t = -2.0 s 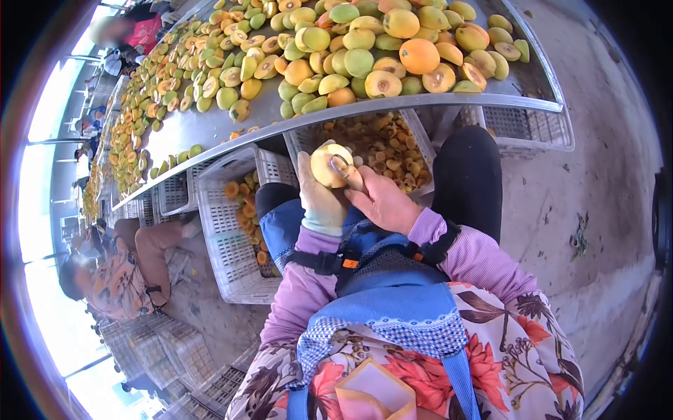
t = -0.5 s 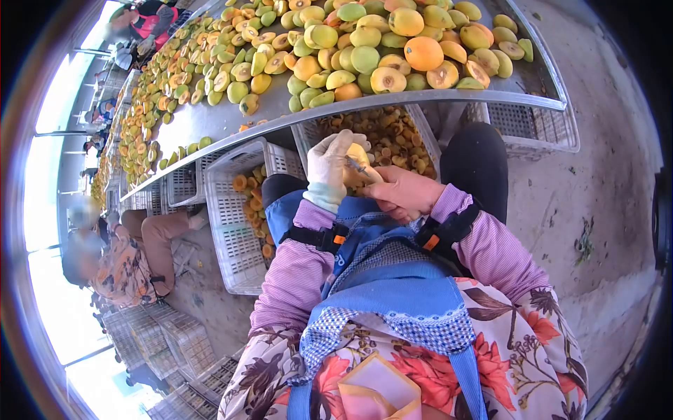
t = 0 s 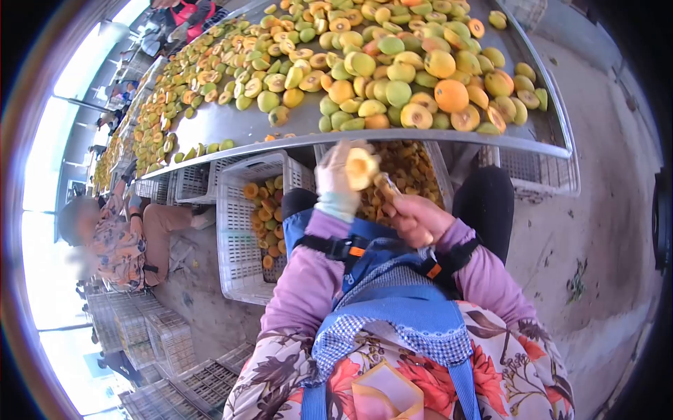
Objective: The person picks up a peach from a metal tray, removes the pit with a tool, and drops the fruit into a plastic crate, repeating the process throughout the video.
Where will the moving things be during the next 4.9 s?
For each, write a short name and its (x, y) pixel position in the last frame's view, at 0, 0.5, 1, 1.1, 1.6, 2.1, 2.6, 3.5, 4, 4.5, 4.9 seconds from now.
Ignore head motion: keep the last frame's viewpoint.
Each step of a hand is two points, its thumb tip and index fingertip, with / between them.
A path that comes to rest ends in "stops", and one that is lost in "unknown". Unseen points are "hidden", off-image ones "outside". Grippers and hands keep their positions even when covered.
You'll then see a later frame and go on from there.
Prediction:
wooden-handled pitting tool: (387, 188) (386, 192) (379, 174) (382, 178) (388, 180) (383, 176) (388, 179) (390, 196) (394, 192) (383, 185) (386, 169)
yellow peach half: (279, 115) (281, 109) (339, 141) (360, 154) (380, 166) (375, 162) (381, 167) (389, 177) hidden hidden hidden
yellow peach half: (293, 98) (293, 98) (293, 98) (293, 98) (293, 98) (293, 98) (293, 98) (293, 98) (293, 98) (297, 97) (357, 140)
left hand: (340, 143)/(353, 143) (284, 110)/(275, 107) (320, 128)/(338, 126) (338, 140)/(360, 138) (360, 148)/(373, 151) (359, 149)/(369, 146) (363, 153)/(375, 152) (378, 152)/(394, 163) (277, 139)/(265, 139) (303, 101)/(288, 95) (339, 127)/(357, 129)
right hand: (394, 199)/(396, 213) (384, 205)/(395, 199) (376, 190)/(387, 191) (379, 194)/(390, 195) (385, 197)/(396, 192) (382, 194)/(393, 186) (386, 199)/(398, 190) (393, 209)/(399, 217) (391, 210)/(402, 204) (380, 199)/(387, 192) (381, 186)/(393, 185)

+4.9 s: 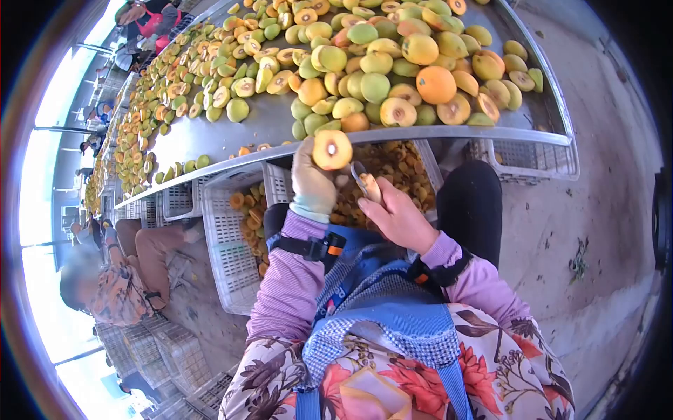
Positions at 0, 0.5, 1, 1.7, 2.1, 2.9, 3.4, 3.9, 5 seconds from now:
wooden-handled pitting tool: (367, 184) (377, 185) (376, 198) (382, 206) (386, 223) (375, 197) (387, 174) (381, 179) (388, 201)
yellow peach half: (332, 150) (365, 173) (365, 184) (376, 186) (365, 193) hidden hidden hidden hidden
yellow-green peach half: (332, 59) (332, 59) (332, 59) (332, 59) (332, 59) (334, 57) (334, 113) (363, 163) (372, 177)
left hand: (309, 139)/(331, 138) (340, 164)/(362, 159) (331, 155)/(364, 164) (367, 162)/(375, 167) (381, 182)/(385, 181) (327, 70)/(331, 42) (316, 102)/(338, 96) (344, 149)/(366, 144) (360, 144)/(386, 165)
right hand: (363, 204)/(376, 200) (375, 208)/(388, 198) (378, 219)/(376, 201) (379, 223)/(385, 223) (383, 239)/(388, 236) (378, 216)/(388, 203) (379, 196)/(390, 195) (382, 201)/(393, 191) (385, 222)/(389, 220)

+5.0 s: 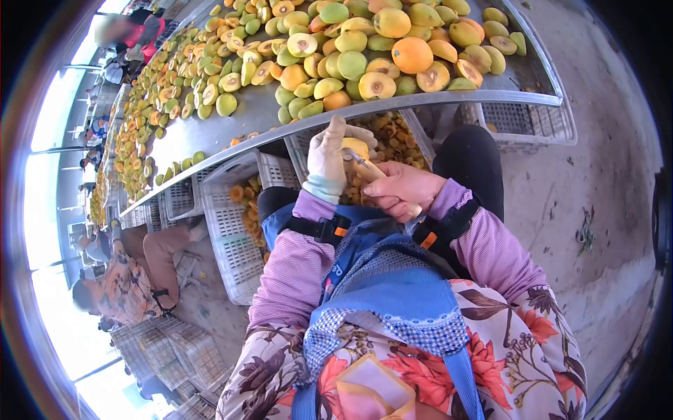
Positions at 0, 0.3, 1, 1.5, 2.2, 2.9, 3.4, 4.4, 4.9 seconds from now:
wooden-handled pitting tool: (368, 169) (366, 170) (365, 165) (365, 159) (353, 156) (353, 158) (356, 156) (365, 182) (294, 238)
yellow-green peach half: (328, 87) (328, 87) (328, 87) (303, 84) (341, 144) (339, 147) (338, 145) (354, 145) (282, 167)
left hand: (334, 116)/(364, 135) (324, 117)/(360, 130) (319, 102)/(307, 89) (276, 85)/(284, 80) (308, 133)/(332, 126) (313, 137)/(329, 128) (319, 134)/(330, 124) (358, 180)/(335, 140) (245, 215)/(239, 185)
right hand: (366, 190)/(371, 188) (371, 190)/(383, 191) (362, 187)/(360, 167) (355, 174)/(355, 165) (357, 180)/(361, 162) (364, 182)/(367, 165) (363, 180)/(372, 167) (360, 199)/(356, 194) (295, 254)/(293, 251)

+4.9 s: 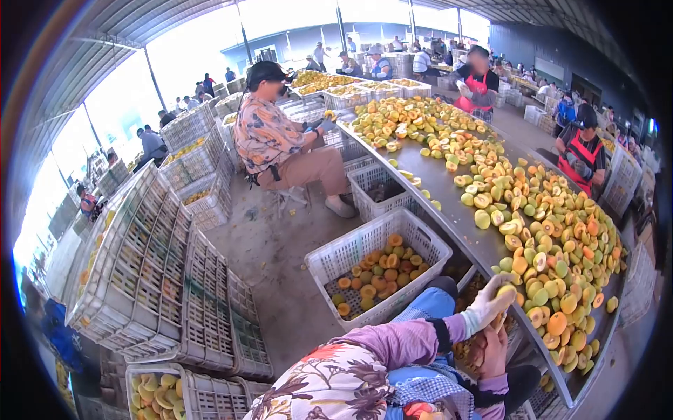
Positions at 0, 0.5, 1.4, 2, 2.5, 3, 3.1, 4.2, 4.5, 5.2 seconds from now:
wooden-handled pitting tool: (498, 320) (497, 325) (495, 330) (493, 340) (496, 342) (482, 348) (487, 343) (521, 331) (515, 331) (505, 333)
yellow-green peach half: (506, 294) (498, 307) (501, 318) (499, 328) (502, 332) hidden hidden hidden hidden hidden
yellow-orange peach half: (519, 266) (519, 266) (519, 266) (519, 266) (519, 266) (519, 266) (519, 266) (515, 320) (513, 322) (505, 325)
left hand: (512, 293)/(512, 281) (498, 284)/(508, 299) (506, 297)/(511, 311) (511, 315)/(506, 324) (511, 324)/(508, 331) (490, 259)/(486, 260) (492, 252)/(486, 243) (523, 302)/(526, 315) (522, 306)/(525, 316) (516, 311)/(517, 320)
right hand: (488, 324)/(486, 322) (487, 337)/(497, 333) (487, 345)/(494, 339) (484, 350)/(483, 342) (486, 353)/(489, 353) (477, 359)/(483, 358) (481, 352)/(487, 351) (512, 336)/(516, 339) (506, 340)/(513, 340) (496, 347)/(503, 337)

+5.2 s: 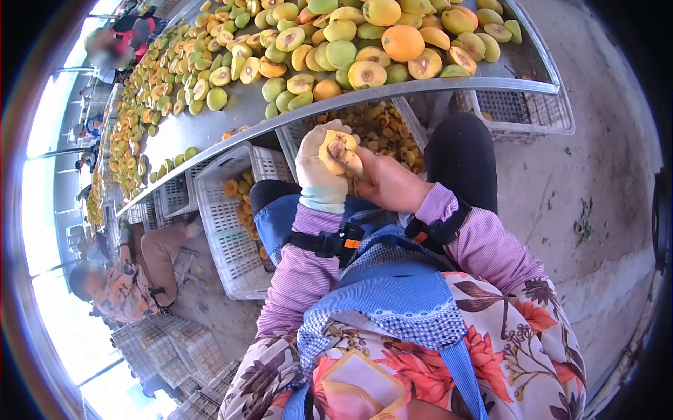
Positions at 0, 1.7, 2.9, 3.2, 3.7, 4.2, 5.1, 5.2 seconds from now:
wooden-handled pitting tool: (349, 160) (363, 189) (358, 147) (357, 150) (354, 166) (350, 159) (357, 172) (361, 176)
large orange peach half: (403, 42) (403, 42) (343, 134) (344, 135) (341, 148) (342, 135) (275, 139) (234, 160)
left hand: (318, 131)/(340, 126) (243, 146)/(238, 141) (314, 122)/(333, 115) (319, 119)/(335, 111) (308, 125)/(336, 124) (318, 113)/(329, 115) (239, 137)/(255, 127) (210, 152)/(215, 149)
right hand: (362, 184)/(355, 162) (363, 210)/(369, 200) (361, 171)/(374, 160) (363, 174)/(367, 159) (358, 187)/(355, 172) (353, 182)/(349, 171) (361, 198)/(365, 194) (367, 191)/(371, 182)

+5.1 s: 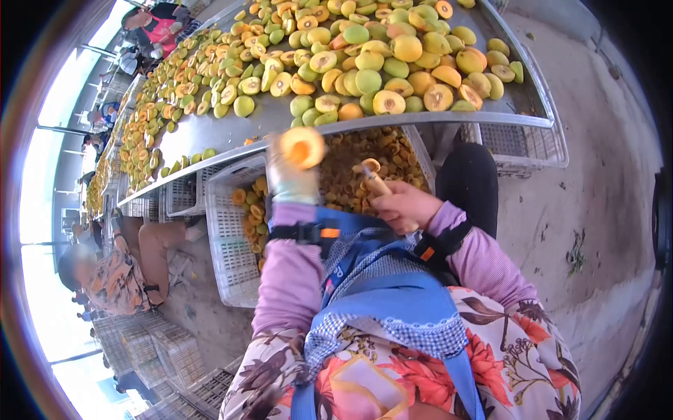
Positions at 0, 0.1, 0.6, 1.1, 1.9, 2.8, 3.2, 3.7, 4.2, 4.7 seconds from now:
wooden-handled pitting tool: (375, 184) (375, 191) (385, 163) (404, 161) (382, 151) (381, 171) (384, 183) (374, 199) (376, 193) (375, 172)
large orange peach half: (302, 148) (259, 163) hidden hidden hidden hidden hidden hidden hidden hidden
orange peach half: (447, 76) (447, 76) (447, 76) (455, 63) (369, 142) (374, 150) (366, 153) hidden hidden hidden
orange peach half: hidden hidden hidden hidden (412, 100) (412, 100) (412, 100) (412, 99) (413, 98) (324, 105)
left hand: (272, 139)/(286, 134) (240, 150)/(243, 148) (429, 63)/(440, 49) (454, 68)/(453, 57) (346, 127)/(364, 125) (362, 127)/(368, 132) (378, 141)/(381, 140) (265, 138)/(257, 137) (410, 111)/(408, 88) (313, 97)/(323, 93)
right hand: (377, 206)/(381, 204) (379, 205)/(383, 197) (386, 182)/(395, 173) (400, 177)/(410, 172) (380, 172)/(390, 164) (380, 192)/(378, 189) (386, 199)/(391, 197) (378, 213)/(375, 203) (377, 211)/(384, 194) (371, 190)/(372, 182)

